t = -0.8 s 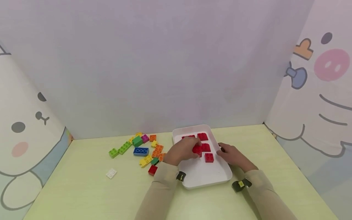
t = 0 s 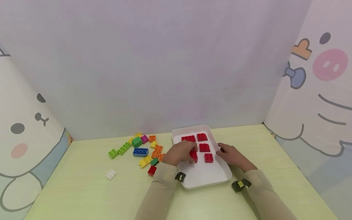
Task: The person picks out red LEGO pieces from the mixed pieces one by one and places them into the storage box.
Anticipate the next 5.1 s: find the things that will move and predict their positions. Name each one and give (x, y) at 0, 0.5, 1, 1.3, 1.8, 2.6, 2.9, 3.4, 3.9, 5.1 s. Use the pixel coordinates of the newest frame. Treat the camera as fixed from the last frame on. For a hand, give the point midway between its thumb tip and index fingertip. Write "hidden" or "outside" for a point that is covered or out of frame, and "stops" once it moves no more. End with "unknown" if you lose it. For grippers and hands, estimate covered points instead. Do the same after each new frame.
left hand: (199, 157) (199, 156) (199, 157) (199, 156) (193, 145) (170, 143) (160, 147) (151, 152) (155, 158) (162, 169)

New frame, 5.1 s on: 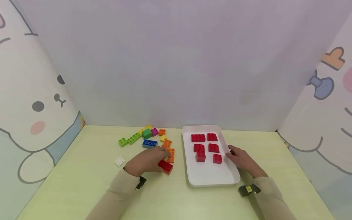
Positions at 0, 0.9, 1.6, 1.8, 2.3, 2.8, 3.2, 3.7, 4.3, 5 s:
long red LEGO brick: (166, 166) (167, 161) (183, 148) (182, 147) (201, 143) (203, 140) (217, 141) (224, 148) (221, 156) (215, 166)
left hand: (170, 164) (172, 163) (188, 149) (187, 149) (206, 145) (209, 140) (222, 143) (231, 148) (224, 157) (216, 167)

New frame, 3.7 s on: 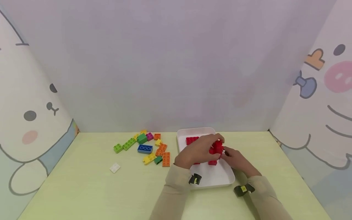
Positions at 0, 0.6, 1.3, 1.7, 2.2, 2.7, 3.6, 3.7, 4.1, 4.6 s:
long red LEGO brick: (217, 149) (215, 156) (210, 167) (209, 171) (208, 173) (207, 177) stops
left hand: (224, 149) (218, 157) (211, 168) (210, 171) (211, 173) (210, 176) (213, 167) (213, 161) (195, 144) (173, 147)

